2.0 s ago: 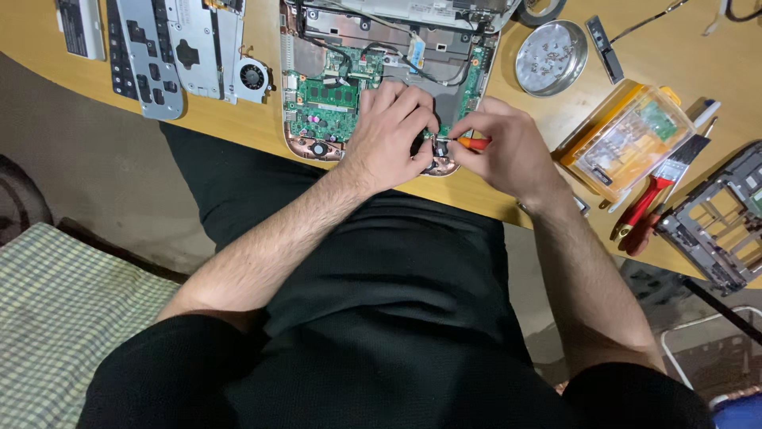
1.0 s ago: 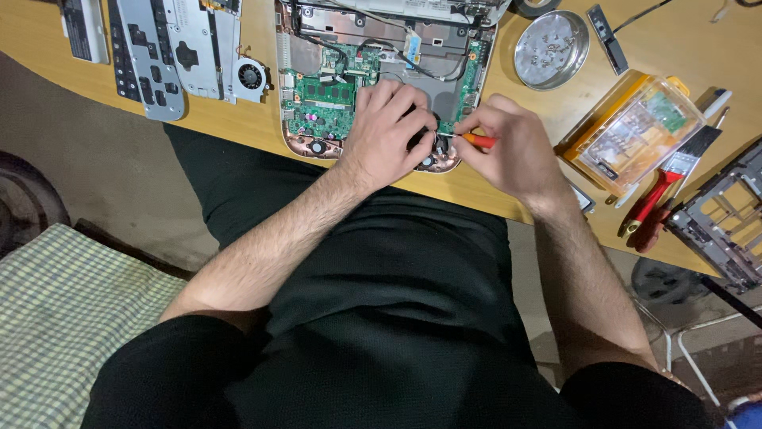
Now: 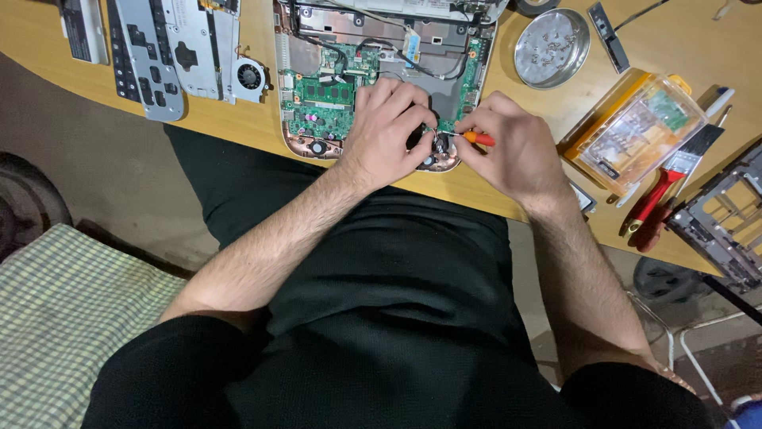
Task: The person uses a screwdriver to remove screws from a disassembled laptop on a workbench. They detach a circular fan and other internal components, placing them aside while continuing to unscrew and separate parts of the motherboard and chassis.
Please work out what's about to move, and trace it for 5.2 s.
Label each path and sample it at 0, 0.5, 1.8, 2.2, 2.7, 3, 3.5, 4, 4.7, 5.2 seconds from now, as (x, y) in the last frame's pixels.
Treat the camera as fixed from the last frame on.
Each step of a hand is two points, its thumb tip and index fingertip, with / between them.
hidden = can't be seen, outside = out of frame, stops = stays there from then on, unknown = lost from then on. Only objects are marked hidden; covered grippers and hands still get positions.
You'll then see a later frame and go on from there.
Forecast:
orange-handled screwdriver: (475, 138) (473, 136) (471, 137) (471, 138) (471, 139) (470, 140) (470, 141) (469, 140) (478, 141) (469, 159)
right hand: (455, 139)/(460, 128) (456, 138)/(462, 127) (455, 135)/(455, 129) (453, 136)/(454, 129) (454, 134)/(455, 129) (453, 136)/(454, 129) (452, 137)/(454, 127) (450, 136)/(451, 130) (464, 139)/(462, 132) (455, 159)/(457, 151)

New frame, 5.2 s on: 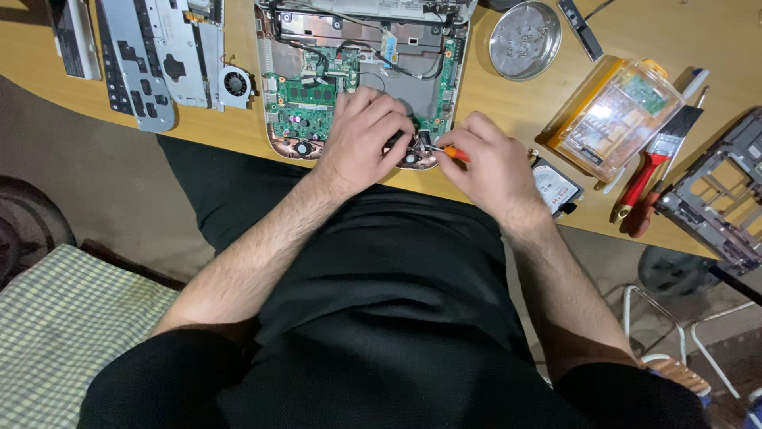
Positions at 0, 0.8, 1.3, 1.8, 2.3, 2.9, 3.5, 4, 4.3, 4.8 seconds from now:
orange-handled screwdriver: (454, 153) (456, 158) (447, 156) (440, 155) (464, 142) (470, 143) (464, 142) (466, 143) (463, 146) (449, 163)
left hand: (409, 133)/(407, 133) (418, 154)/(417, 123) (398, 146)/(391, 147) (397, 155)/(390, 157) (401, 142)/(401, 131) (439, 149)/(423, 128) (435, 142)/(420, 129) (433, 144)/(422, 129) (431, 146)/(421, 129) (409, 140)/(410, 136)
right hand: (440, 154)/(441, 146) (443, 163)/(443, 149) (439, 161)/(429, 151) (432, 161)/(421, 148) (448, 147)/(453, 124) (460, 142)/(459, 135) (450, 139)/(452, 137) (451, 138)/(452, 140) (450, 143)/(449, 141) (437, 159)/(440, 149)

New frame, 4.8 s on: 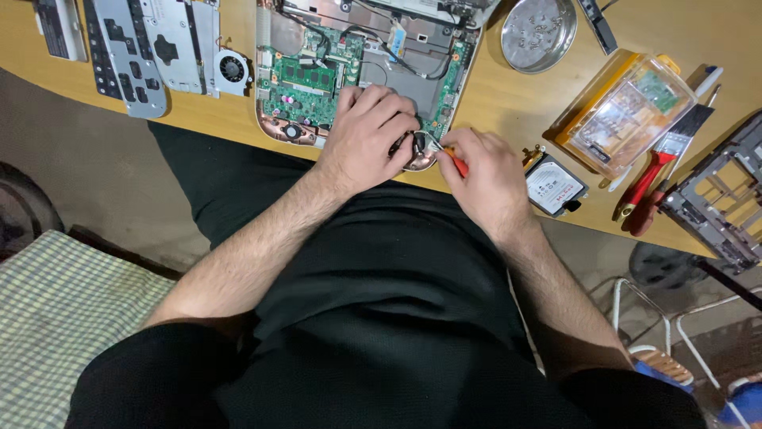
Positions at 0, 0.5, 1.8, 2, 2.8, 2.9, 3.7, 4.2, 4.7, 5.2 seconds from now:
orange-handled screwdriver: (454, 158) (431, 167) (446, 147) (445, 145) (456, 161) (459, 161) (465, 136) (446, 169) (435, 151) (370, 137)
thin black cable with connectors: (414, 136) (402, 142) (419, 132) (420, 132) (434, 131) (437, 131) (387, 142) (368, 160) (365, 144) (347, 132)
left hand: (414, 134)/(415, 130) (397, 169)/(407, 128) (427, 159)/(433, 109) (431, 160)/(432, 109) (429, 130)/(437, 113) (433, 127)/(434, 123) (359, 150)/(354, 135) (330, 155)/(327, 141) (330, 135)/(333, 136) (345, 151)/(333, 130)
right hand: (441, 153)/(445, 144) (425, 170)/(431, 155) (439, 142)/(446, 134) (437, 143)/(445, 136) (455, 166)/(460, 159) (459, 166)/(463, 158) (436, 137)/(456, 128) (411, 183)/(424, 170) (430, 146)/(429, 146) (363, 139)/(360, 132)

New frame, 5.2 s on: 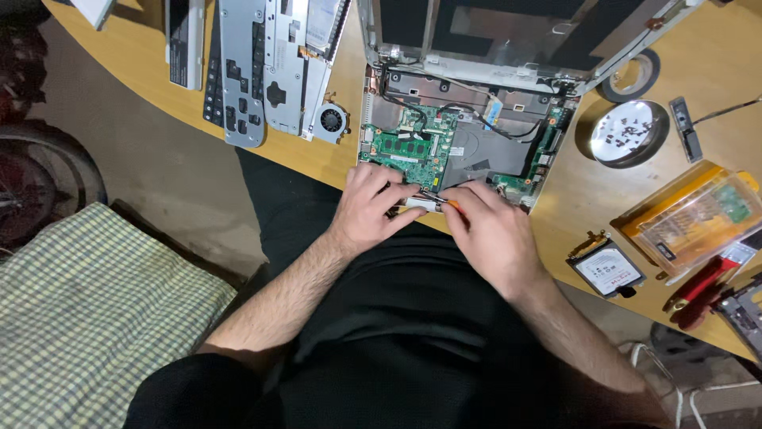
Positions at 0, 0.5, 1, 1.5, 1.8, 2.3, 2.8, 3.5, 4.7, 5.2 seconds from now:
orange-handled screwdriver: (451, 204) (446, 201) (432, 196) (430, 197) (437, 204) (533, 241) (545, 258) (490, 234) (517, 261) (564, 258)
thin black cable with connectors: (429, 194) (425, 194) (423, 192) (424, 194) (425, 195) (454, 219) (463, 240) (342, 207) (355, 96) (349, 94)
left hand: (423, 210)/(416, 189) (425, 208)/(413, 190) (414, 191)/(414, 187) (414, 190)/(414, 187) (413, 192)/(414, 187) (418, 219)/(424, 219) (424, 250)/(424, 249) (335, 227)/(327, 222) (335, 151)/(327, 150) (341, 179)/(341, 188)
right hand: (444, 204)/(441, 197) (439, 198)/(438, 197) (435, 199)/(435, 198) (431, 203)/(437, 196) (434, 203)/(435, 195) (522, 226)/(520, 213) (516, 242)/(511, 248) (469, 227)/(465, 236) (499, 252)/(498, 264) (541, 242)/(549, 229)

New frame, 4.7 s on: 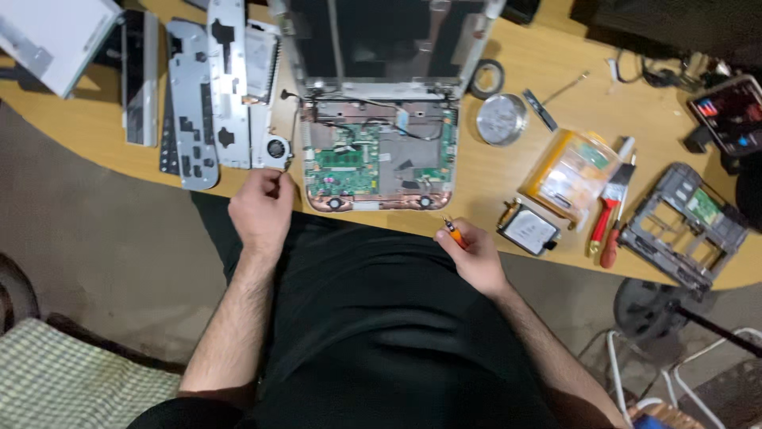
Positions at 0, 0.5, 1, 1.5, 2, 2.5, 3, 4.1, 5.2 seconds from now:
orange-handled screwdriver: (456, 235) (489, 220) (465, 207) (473, 202) (479, 201) (477, 204) (480, 189) (473, 176) (472, 176)
left hand: (284, 179)/(277, 179) (293, 195)/(295, 204) (311, 206)/(308, 197) (317, 206)/(314, 199) (333, 205)/(329, 194) (333, 197)/(334, 194) (333, 180)/(327, 183) (334, 143)/(355, 125) (354, 108)/(355, 112)
right hand: (440, 232)/(443, 242) (468, 211)/(471, 200) (449, 198)/(454, 194) (454, 199)/(459, 191) (455, 200)/(463, 192) (452, 199)/(464, 194) (478, 194)/(475, 191) (477, 182)/(475, 182) (473, 184)/(475, 188)

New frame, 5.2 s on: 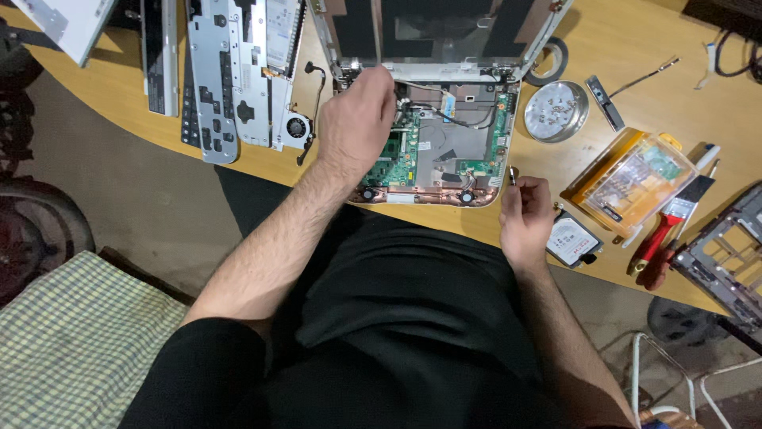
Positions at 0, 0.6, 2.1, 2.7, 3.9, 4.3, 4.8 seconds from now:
orange-handled screwdriver: (513, 178) (513, 178) (496, 218) (490, 221) (486, 201) (485, 202) (485, 208)
left hand: (386, 92)/(386, 98) (471, 178)/(474, 172) (467, 173)/(463, 175) (461, 178)/(453, 182) (472, 170)/(461, 176) (462, 174)/(454, 181) (457, 184)/(449, 187)
right hand: (513, 187)/(514, 191) (515, 187)/(513, 185) (482, 212)/(478, 192) (473, 220)/(469, 196) (461, 196)/(474, 187) (474, 195)/(477, 192) (471, 204)/(474, 196)

